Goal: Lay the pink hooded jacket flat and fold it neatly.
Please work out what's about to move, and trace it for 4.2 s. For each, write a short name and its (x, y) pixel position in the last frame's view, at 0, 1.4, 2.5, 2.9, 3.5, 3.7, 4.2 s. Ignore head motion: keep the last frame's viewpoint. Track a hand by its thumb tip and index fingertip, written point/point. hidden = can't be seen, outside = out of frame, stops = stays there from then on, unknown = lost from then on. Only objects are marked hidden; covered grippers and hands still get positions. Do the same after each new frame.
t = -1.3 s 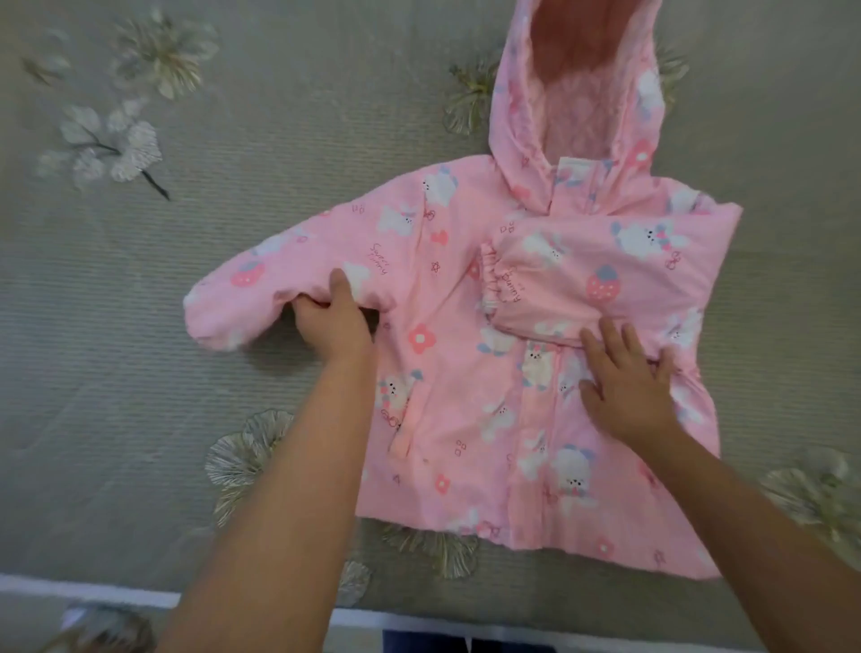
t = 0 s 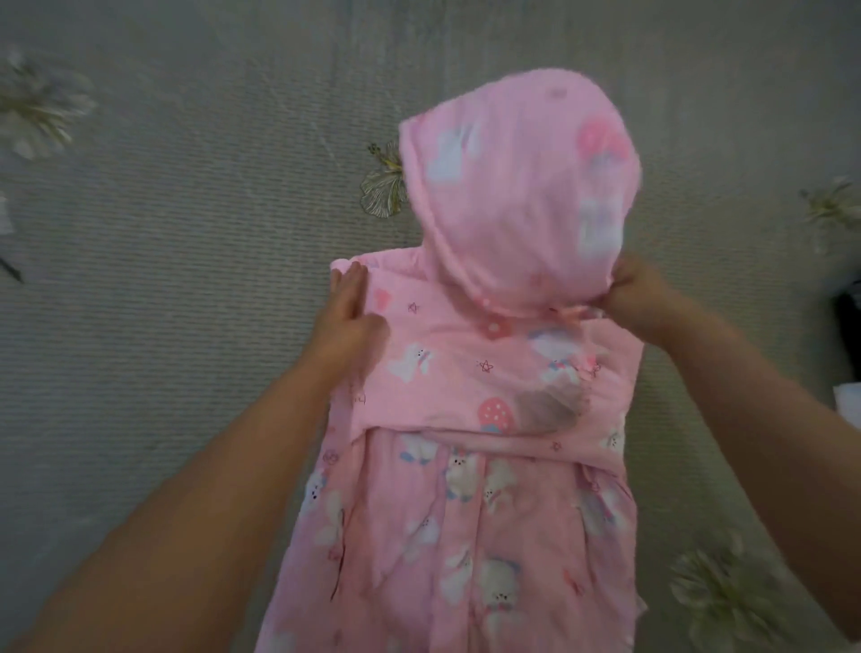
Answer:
pink hooded jacket: (482, 390) (526, 473) (486, 407) (665, 467) outside outside outside
left hand: (389, 312)/(365, 268) (491, 500)/(465, 431) (379, 488)/(406, 428) (557, 474)/(551, 430) outside outside outside
right hand: (564, 302)/(540, 300) (564, 531)/(559, 509) (545, 462)/(518, 435) (772, 561)/(731, 495) outside outside outside

